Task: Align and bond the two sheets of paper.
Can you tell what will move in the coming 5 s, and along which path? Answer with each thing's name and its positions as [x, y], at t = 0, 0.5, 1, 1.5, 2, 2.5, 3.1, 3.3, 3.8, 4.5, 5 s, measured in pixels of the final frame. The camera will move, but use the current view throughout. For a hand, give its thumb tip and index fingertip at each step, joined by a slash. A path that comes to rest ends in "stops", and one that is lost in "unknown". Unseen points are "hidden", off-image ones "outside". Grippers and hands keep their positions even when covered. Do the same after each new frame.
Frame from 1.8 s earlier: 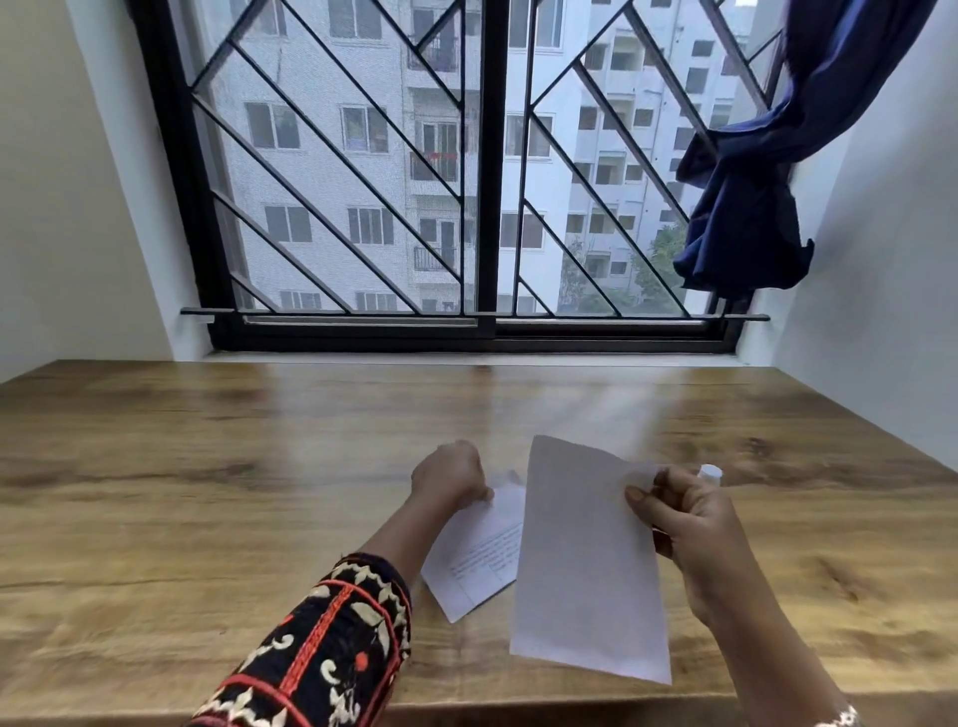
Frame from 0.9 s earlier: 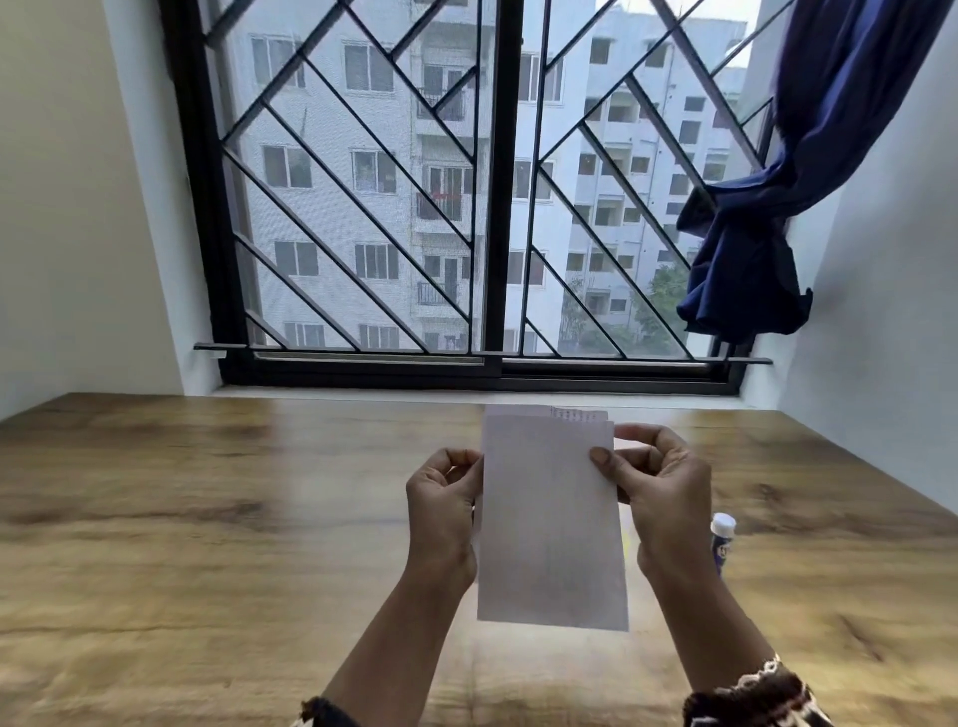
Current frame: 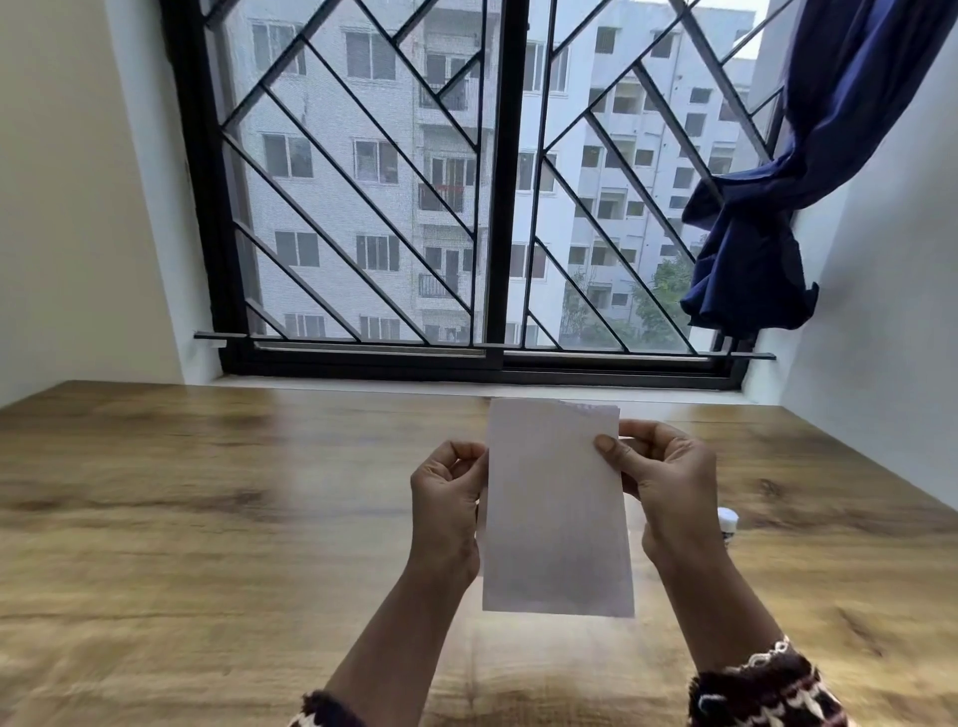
blank white paper sheet: [557, 508] [563, 508] [561, 509] [549, 511] [541, 508] [525, 467] [519, 466] [518, 461] [531, 466] [526, 480] [512, 462]
left hand: [501, 449]/[493, 457] [494, 420]/[506, 419] [511, 406]/[508, 410] [505, 408]/[500, 412] [501, 405]/[494, 409] [519, 380]/[530, 381] [497, 371]/[509, 376] [493, 370]/[501, 374] [511, 365]/[500, 344] [542, 370]/[545, 372] [522, 344]/[516, 352]
right hand: [593, 440]/[604, 426] [600, 438]/[611, 426] [598, 438]/[612, 428] [591, 448]/[607, 439] [598, 424]/[612, 435] [518, 395]/[520, 384] [549, 406]/[552, 398] [569, 408]/[571, 400] [570, 393]/[575, 391] [544, 395]/[553, 388] [536, 429]/[548, 428]

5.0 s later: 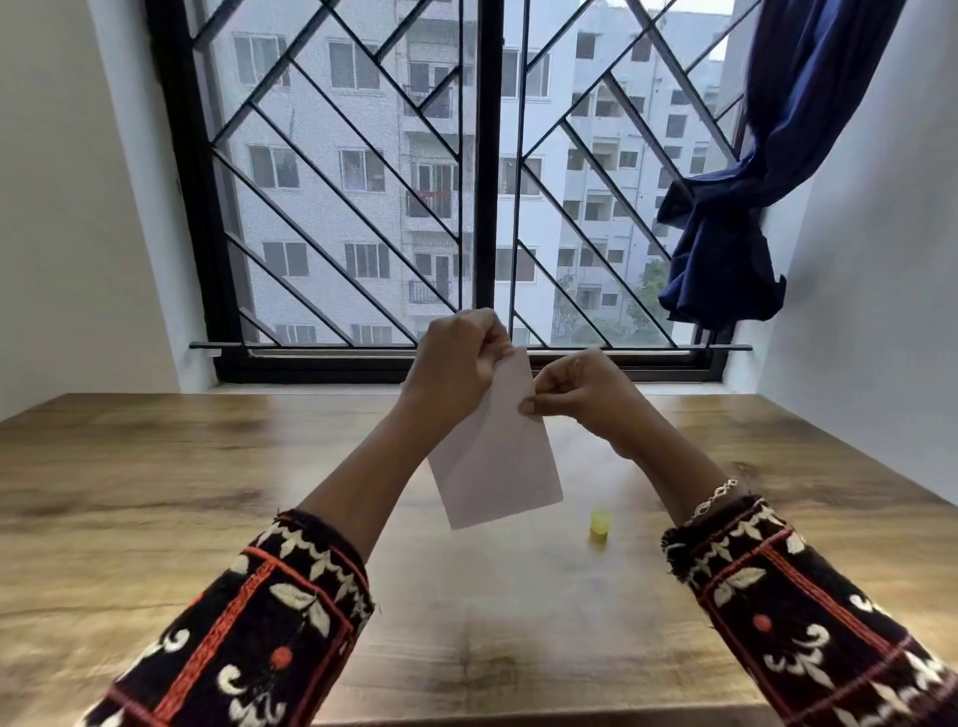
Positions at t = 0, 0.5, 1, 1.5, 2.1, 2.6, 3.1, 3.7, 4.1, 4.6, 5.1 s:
blank white paper sheet: [495, 447] [491, 433] [486, 427] [476, 450] [480, 462] [480, 458] [476, 466] [476, 483] [485, 492] [482, 459] [468, 462]
left hand: [502, 339]/[496, 346] [473, 334]/[470, 341] [425, 344]/[427, 359] [527, 390]/[527, 377] [512, 387]/[517, 393] [492, 379]/[498, 385] [441, 382]/[448, 389] [518, 406]/[519, 406] [506, 400]/[518, 402] [465, 364]/[470, 367] [414, 375]/[418, 382]
right hand: [517, 416]/[528, 414] [541, 452]/[546, 448] [561, 431]/[565, 429] [533, 413]/[539, 408] [510, 408]/[531, 423] [533, 447]/[541, 449] [542, 435]/[545, 431] [513, 427]/[522, 435] [494, 425]/[517, 436] [521, 473]/[553, 480] [541, 457]/[549, 464]

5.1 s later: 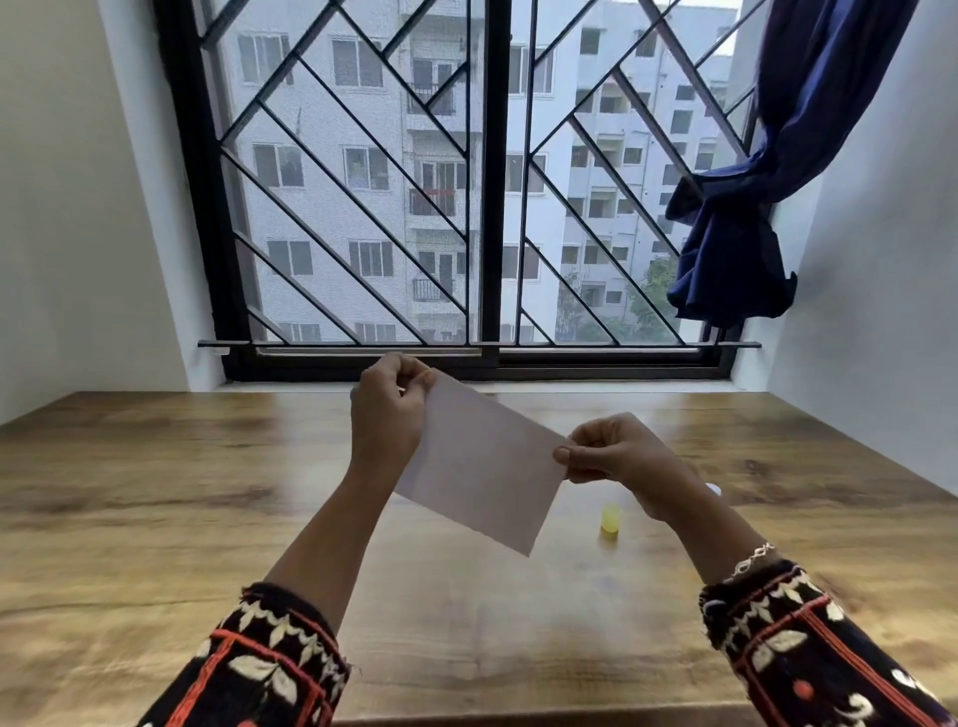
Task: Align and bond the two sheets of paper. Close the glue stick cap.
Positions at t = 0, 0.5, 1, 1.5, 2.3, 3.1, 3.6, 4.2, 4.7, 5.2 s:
blank white paper sheet: [481, 460] [477, 472] [473, 519] [483, 528] [458, 529] stops
blue glue stick: [714, 492] [714, 492] [714, 492] [714, 492] [714, 492] [714, 492] [718, 515] [635, 498] [579, 490] [563, 494]
left hand: [426, 372]/[430, 379] [416, 451]/[406, 433] [427, 509]/[420, 485] [436, 511]/[464, 503] [463, 532]/[466, 501] [590, 509]/[557, 453] [622, 513]/[589, 457] [631, 496]/[618, 473] [576, 489]/[582, 478] [563, 495]/[571, 485]
right hand: [553, 455]/[562, 462] [525, 456]/[527, 440] [515, 509]/[520, 481] [520, 502]/[512, 486] [474, 534]/[484, 496] [650, 548]/[657, 492] [684, 543]/[703, 508] [608, 520]/[598, 505] [557, 533]/[548, 519] [541, 534]/[540, 529]

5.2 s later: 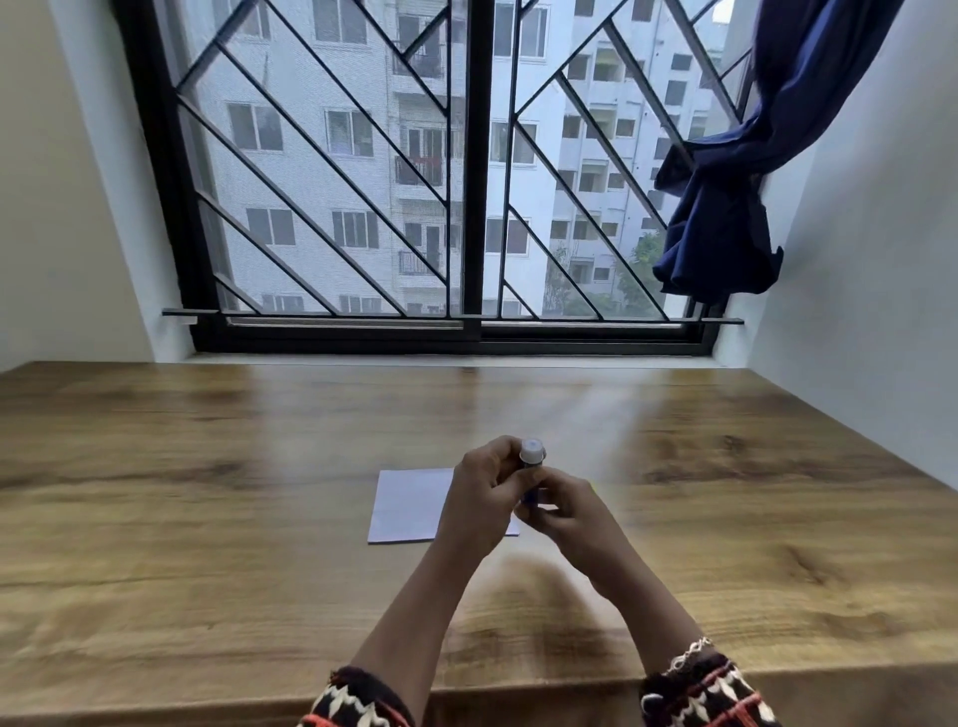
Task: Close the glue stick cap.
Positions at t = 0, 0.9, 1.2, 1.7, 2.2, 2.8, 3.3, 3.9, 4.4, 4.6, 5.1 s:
blue glue stick: [531, 471] [529, 484] [535, 488] [551, 496] [547, 494] [552, 499] [551, 500] [531, 506] [507, 496] [503, 493] [497, 439]
yellow glue stick cap: [588, 491] [588, 491] [588, 491] [588, 491] [588, 491] [588, 491] [588, 491] [588, 491] [586, 493] [587, 492] [564, 423]
left hand: [537, 471]/[544, 460] [544, 489]/[540, 480] [542, 488]/[543, 481] [570, 506]/[555, 498] [561, 505]/[549, 499] [573, 517]/[552, 507] [572, 518]/[549, 508] [556, 503]/[520, 505] [529, 491]/[502, 493] [525, 485]/[500, 488] [515, 447]/[503, 443]
right hand: [514, 510]/[513, 505] [505, 531]/[512, 514] [509, 527]/[513, 500] [513, 539]/[522, 496] [514, 543]/[523, 513] [519, 547]/[526, 515] [526, 543]/[526, 524] [524, 560]/[552, 537] [581, 508]/[593, 482] [575, 501]/[585, 483] [553, 439]/[548, 408]

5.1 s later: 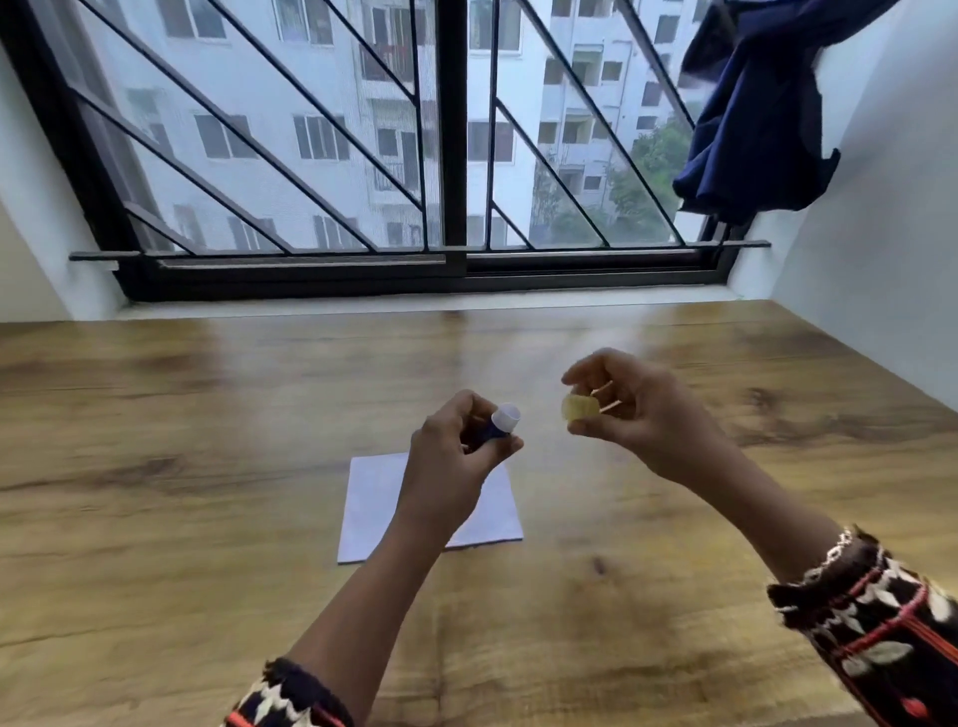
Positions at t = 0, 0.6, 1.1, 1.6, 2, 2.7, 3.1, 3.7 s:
blue glue stick: [494, 427] [477, 329] [478, 292] [472, 308] [471, 319] [467, 340] [475, 333] [566, 402]
yellow glue stick cap: [579, 408] [505, 287] [497, 237] [501, 256] [493, 260] [475, 276] [487, 300] [575, 364]
left hand: [517, 437]/[502, 433] [510, 336]/[504, 322] [513, 301]/[501, 291] [506, 319]/[494, 308] [502, 331]/[494, 319] [500, 352]/[489, 339] [514, 349]/[486, 327] [452, 366]/[399, 323]
right hand: [566, 427]/[559, 388] [508, 317]/[492, 301] [489, 232]/[528, 278] [494, 285]/[495, 286] [481, 288]/[483, 274] [472, 278]/[530, 324] [467, 325]/[488, 321] [554, 402]/[579, 390]

